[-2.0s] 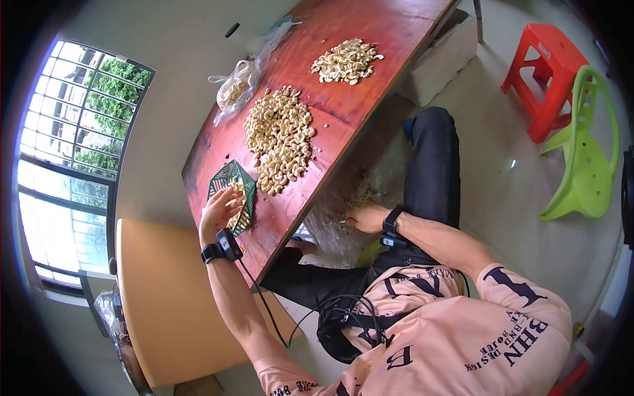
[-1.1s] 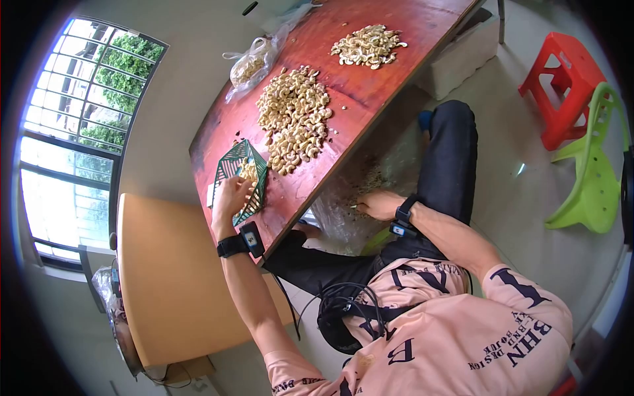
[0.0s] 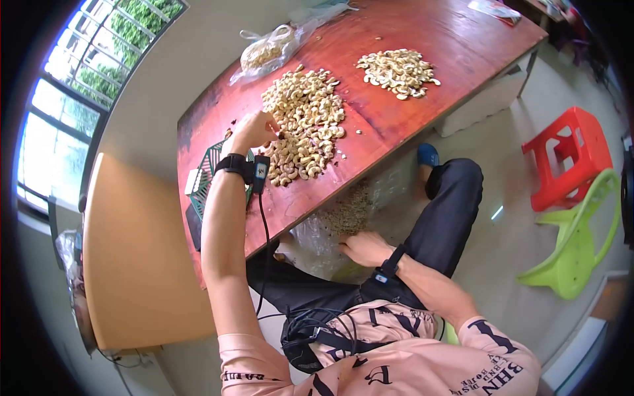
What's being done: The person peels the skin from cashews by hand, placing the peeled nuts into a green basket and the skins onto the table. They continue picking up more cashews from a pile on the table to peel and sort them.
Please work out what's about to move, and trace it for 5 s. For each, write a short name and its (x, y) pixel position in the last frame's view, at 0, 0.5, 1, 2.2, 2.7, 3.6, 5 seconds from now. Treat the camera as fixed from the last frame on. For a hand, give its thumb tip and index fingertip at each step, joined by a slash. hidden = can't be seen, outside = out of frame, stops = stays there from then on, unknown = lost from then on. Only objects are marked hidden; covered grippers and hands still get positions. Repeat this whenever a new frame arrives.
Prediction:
left hand: (276, 137)/(275, 131) (270, 125)/(267, 122) (279, 131)/(271, 131) (221, 131)/(223, 127) (225, 189)/(234, 174) (344, 307)/(350, 293) (373, 340)/(384, 323)
right hand: (344, 247)/(346, 246) (339, 250)/(343, 250) (339, 245)/(342, 245) (348, 247)/(349, 247) (347, 249)/(348, 248) (359, 235)/(362, 235) (356, 234)/(359, 233)

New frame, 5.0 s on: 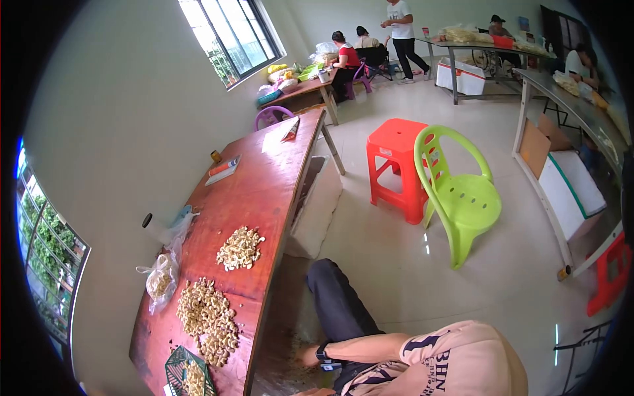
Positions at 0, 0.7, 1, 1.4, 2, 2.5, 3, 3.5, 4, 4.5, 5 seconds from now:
left hand: outside/(333, 388) (344, 395)/(343, 386) outside/(350, 385) outside/(356, 385) (365, 395)/(365, 384) (364, 395)/(361, 388) (354, 394)/(351, 381) outside/(293, 386) (220, 332)/(219, 331) (215, 312)/(213, 308) (220, 309)/(214, 303)

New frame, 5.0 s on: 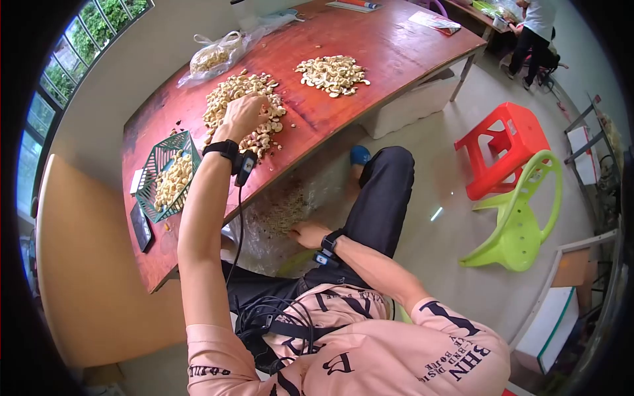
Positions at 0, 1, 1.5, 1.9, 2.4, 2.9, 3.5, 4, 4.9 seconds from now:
small metal peeling knife: (294, 232) (294, 231) (295, 231) (295, 231) (298, 226) (300, 221) stops
pale cashew nut: hidden hidden hidden hidden (331, 228) (333, 245) (318, 266) (315, 258) (321, 258)
left hand: (267, 116)/(266, 106) (266, 120)/(267, 114) (250, 115)/(247, 109) (258, 100)/(262, 106) (324, 215)/(338, 219) (327, 245)/(339, 236) (311, 263)/(325, 258) (309, 254)/(323, 249) (315, 255)/(325, 250)
right hand: (291, 235)/(293, 233) (293, 234)/(295, 233) (292, 234)/(297, 233) (291, 234)/(295, 232) (295, 220)/(297, 222) (297, 229)/(300, 228) (295, 226)/(297, 224) (296, 221)/(298, 221) (296, 221)/(299, 221)

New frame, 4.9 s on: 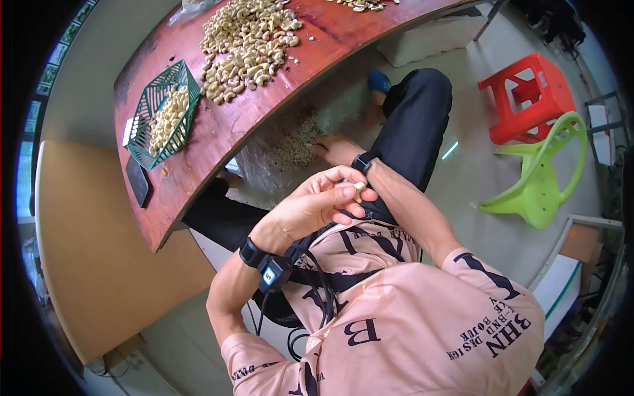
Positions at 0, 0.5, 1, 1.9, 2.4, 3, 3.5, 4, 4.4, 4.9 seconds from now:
small metal peeling knife: (319, 146) (321, 144) hidden hidden hidden hidden (312, 159) stops
pale cashew nut: (359, 190) (369, 189) (375, 178) (384, 125) (369, 115) (329, 108) (164, 88) hidden hidden hidden
left hand: (352, 187)/(363, 179) (367, 192)/(373, 175) (369, 184)/(374, 171) (365, 124)/(387, 119) (354, 108)/(384, 117) (311, 112)/(332, 111) (157, 93)/(162, 95) (167, 104)/(167, 107) (214, 57)/(213, 48) (207, 43)/(209, 44)
right hand: (316, 148)/(318, 148) (318, 146)/(319, 146) (317, 158)/(318, 155) (316, 159)/(315, 158) (309, 156)/(310, 152) (305, 161)/(305, 159) (309, 161)/(312, 159) stops

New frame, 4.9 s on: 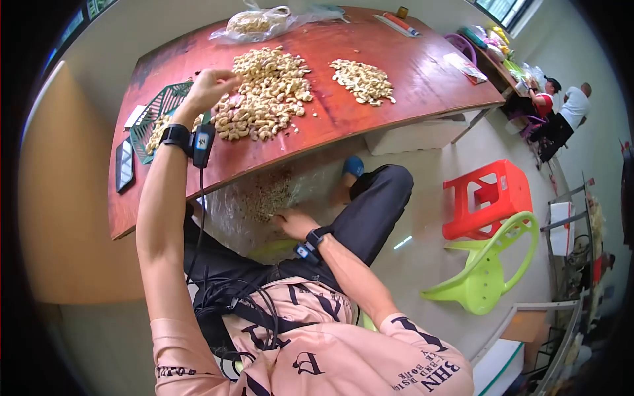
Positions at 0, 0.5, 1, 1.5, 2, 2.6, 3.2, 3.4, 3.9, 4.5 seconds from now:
small metal peeling knife: (277, 217) (279, 213) (281, 209) (283, 205) (279, 203) (285, 197) (286, 195) (280, 197) (268, 211) (267, 220)
cashew nut with bits of skin: hidden (302, 217) (302, 233) (246, 203) (254, 198) (261, 207) (261, 210) (263, 209) (262, 213) (263, 223)
left hand: (239, 82)/(239, 83) (297, 213)/(311, 209) (295, 229)/(306, 224) (239, 208)/(247, 199) (247, 202)/(254, 194) (255, 208)/(263, 207) (255, 206)/(263, 207) (252, 205)/(260, 205) (254, 207)/(261, 208) (262, 216)/(268, 220)
right hand: (276, 218)/(278, 218) (282, 220)/(282, 221) (274, 227)/(273, 226) (283, 200)/(275, 207) (286, 199)/(276, 207) (292, 198)/(282, 202) (291, 195)/(283, 200) (285, 195)/(273, 201) (273, 210)/(269, 222) (268, 224)/(265, 225)

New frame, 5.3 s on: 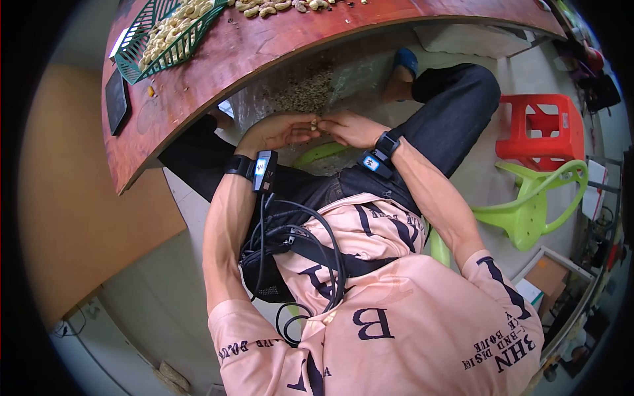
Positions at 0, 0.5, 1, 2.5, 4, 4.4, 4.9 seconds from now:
small metal peeling knife: (319, 121) (320, 126) (316, 119) (321, 135) (320, 126) (316, 122) (329, 95)
cashew nut with bits of skin: (314, 125) (315, 130) (312, 124) (318, 138) (315, 131) (313, 129) (307, 113)
left hand: (312, 116)/(319, 122) (313, 119)/(320, 125) (309, 113)/(316, 119) (318, 127)/(324, 131) (315, 121)/(322, 126) (312, 120)/(321, 123) (302, 106)/(310, 109)
right hand: (324, 128)/(322, 132) (327, 135)/(324, 136) (319, 124)/(318, 131) (324, 137)/(337, 154) (322, 132)/(323, 137) (321, 132)/(310, 121) (334, 90)/(319, 103)

